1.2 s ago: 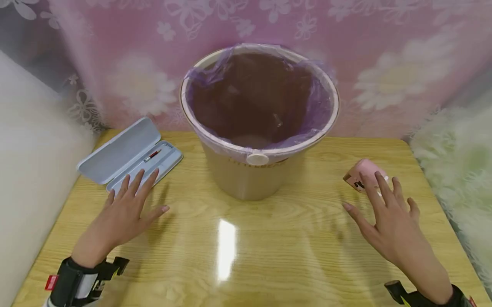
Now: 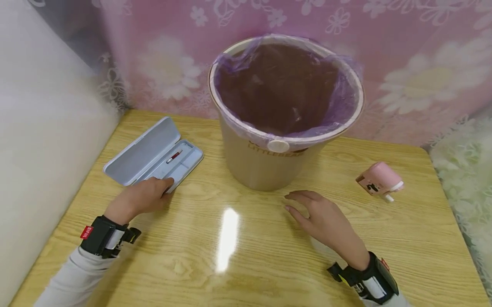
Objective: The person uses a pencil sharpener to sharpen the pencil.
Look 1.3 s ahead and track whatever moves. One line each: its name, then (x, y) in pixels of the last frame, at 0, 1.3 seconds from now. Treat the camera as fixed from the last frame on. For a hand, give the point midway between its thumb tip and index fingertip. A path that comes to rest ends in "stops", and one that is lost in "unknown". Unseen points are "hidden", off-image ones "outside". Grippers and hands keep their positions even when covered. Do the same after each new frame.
light blue pencil case: (156, 159) (206, 204)
short red pencil: (175, 156) (226, 210)
left hand: (173, 195) (190, 233)
right hand: (290, 202) (248, 232)

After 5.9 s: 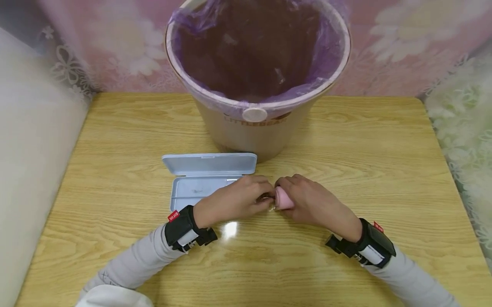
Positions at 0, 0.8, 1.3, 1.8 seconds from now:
left hand: (276, 201) (274, 197) (274, 196) (271, 191)

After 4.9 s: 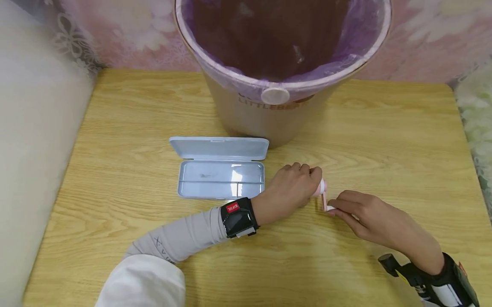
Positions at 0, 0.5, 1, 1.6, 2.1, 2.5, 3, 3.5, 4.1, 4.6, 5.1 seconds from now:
right hand: (334, 214) (342, 201) (326, 171) (322, 205) (331, 214) (343, 195) (328, 167) (325, 181) (324, 209) (342, 189) (330, 168)

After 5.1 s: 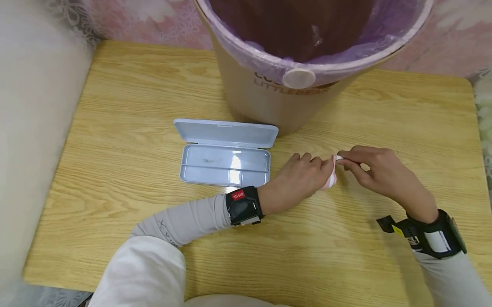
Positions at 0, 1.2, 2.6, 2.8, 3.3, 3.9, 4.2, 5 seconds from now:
right hand: (341, 161) (341, 201) (335, 186) (332, 194) (345, 203) (348, 201) (356, 181) (342, 164)

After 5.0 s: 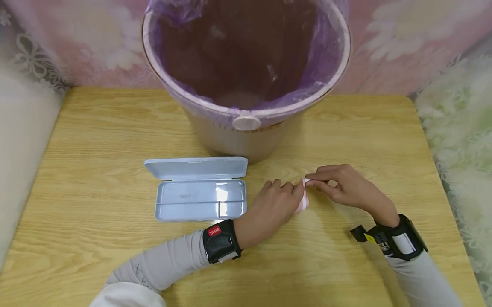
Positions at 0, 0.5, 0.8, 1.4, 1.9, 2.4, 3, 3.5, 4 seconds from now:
left hand: (299, 189) (293, 197) stops
right hand: (311, 183) (307, 200) (307, 218) (319, 218) (319, 195) (308, 184) (308, 222) (314, 226) (317, 191)

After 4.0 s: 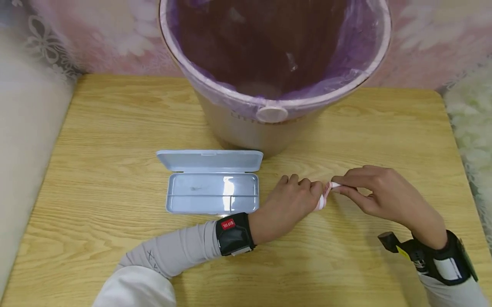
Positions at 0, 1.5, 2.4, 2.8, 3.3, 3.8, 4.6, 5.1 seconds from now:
right hand: (337, 190) (332, 225) (334, 183) (324, 193) (323, 223) (334, 226) (327, 181) (324, 192)

